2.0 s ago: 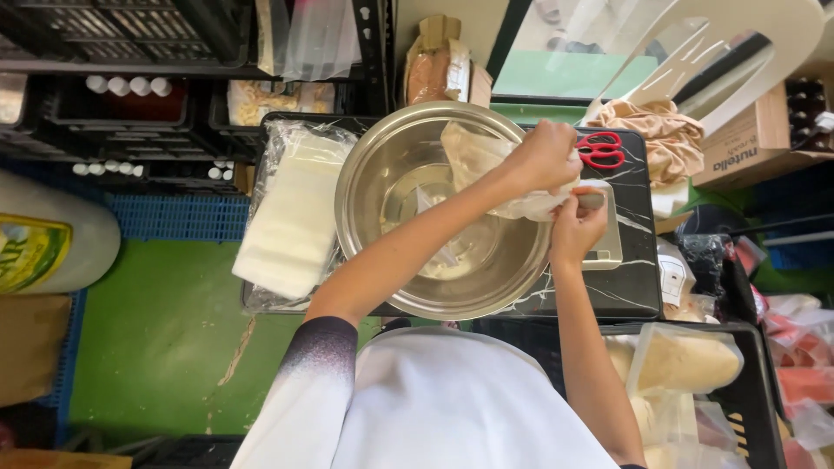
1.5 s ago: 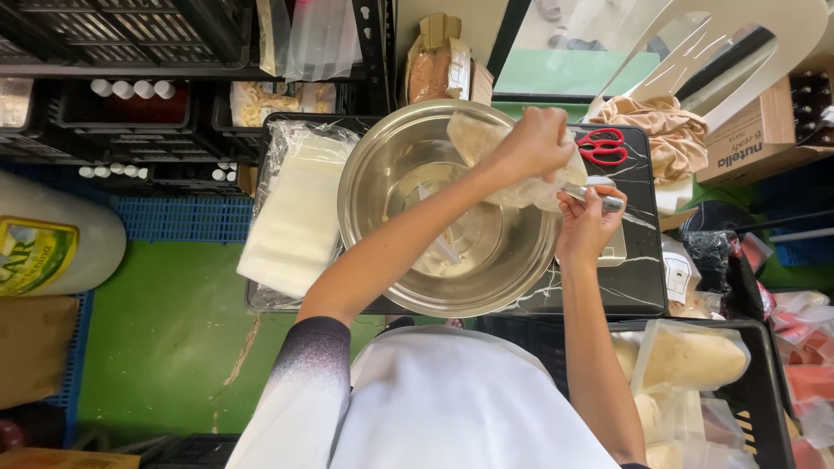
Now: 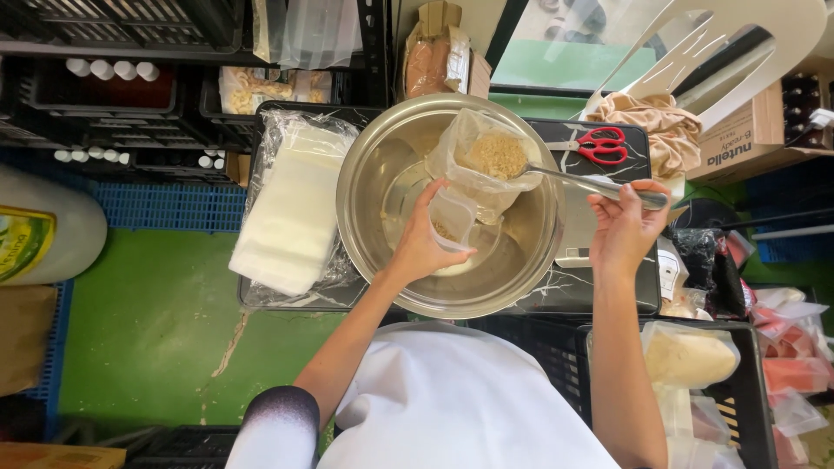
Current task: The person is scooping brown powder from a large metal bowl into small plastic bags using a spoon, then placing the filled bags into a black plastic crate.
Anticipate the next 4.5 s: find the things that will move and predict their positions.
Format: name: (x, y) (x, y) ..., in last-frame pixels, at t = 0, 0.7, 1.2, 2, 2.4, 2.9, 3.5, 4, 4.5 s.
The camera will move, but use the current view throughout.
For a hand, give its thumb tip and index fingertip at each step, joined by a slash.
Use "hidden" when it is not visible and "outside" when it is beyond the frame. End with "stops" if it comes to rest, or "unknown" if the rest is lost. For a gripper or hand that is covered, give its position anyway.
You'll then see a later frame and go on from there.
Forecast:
metal spoon: (577, 181) (593, 214) (490, 235) (576, 163) (521, 174) (580, 208) (548, 172) (588, 168) (601, 210)
large clear bag of brown powder: (485, 162) (485, 162) (485, 162) (485, 162) (497, 166) (494, 143) (480, 151) (483, 142) (483, 142)
small clear plastic pouch: (451, 219) (477, 221) (459, 225) (444, 225) (444, 225) (444, 225) (444, 225) (453, 223) (480, 213)
left hand: (474, 259)/(439, 177) (488, 257)/(473, 179) (478, 254)/(453, 178) (445, 145)/(461, 132) (479, 142)/(494, 136) (589, 197)/(579, 175) (469, 105)/(477, 83) (480, 266)/(441, 179) (495, 256)/(470, 175)
right hand: (629, 186)/(643, 186) (657, 207)/(674, 206) (521, 261)/(495, 264) (624, 182)/(620, 181) (539, 173)/(532, 171) (569, 198)/(573, 198) (594, 182)/(602, 186) (643, 184)/(657, 187) (668, 206)/(683, 204)

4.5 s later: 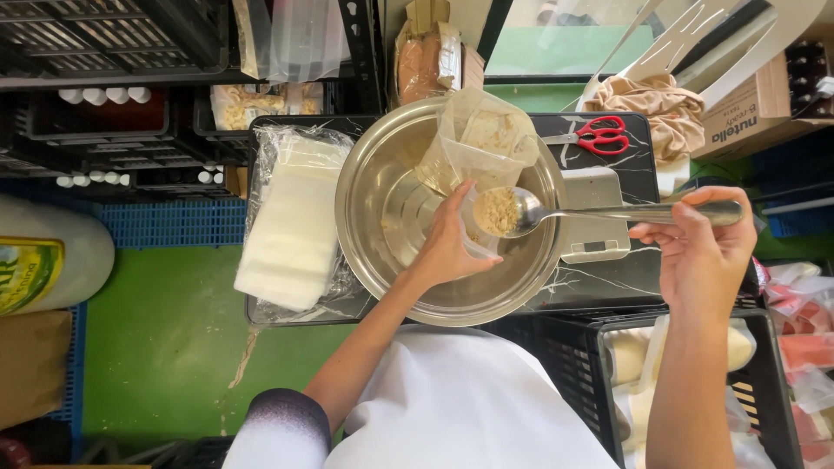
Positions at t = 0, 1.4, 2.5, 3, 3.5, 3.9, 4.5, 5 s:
metal spoon: (606, 212) (780, 333) (744, 349) (714, 281) (509, 165) (549, 182) (606, 207) (541, 206)
large clear bag of brown powder: (480, 143) (480, 143) (480, 143) (480, 143) (489, 158) (505, 139) (513, 150) (497, 180)
small clear plastic pouch: (482, 221) (680, 183) (639, 200) stops
left hand: (501, 262)/(470, 182) (676, 220)/(680, 130) (579, 245)/(565, 164) (501, 165)/(516, 150) (463, 125)/(484, 101) (579, 199)/(604, 166) (573, 214)/(595, 183) (467, 178)/(484, 147)
right hand: (677, 206)/(692, 203) (811, 407)/outside (777, 415)/(785, 426) (771, 337)/(785, 348) (528, 184)/(515, 177) (576, 195)/(583, 192) (587, 192)/(597, 199) (586, 211)/(594, 214)

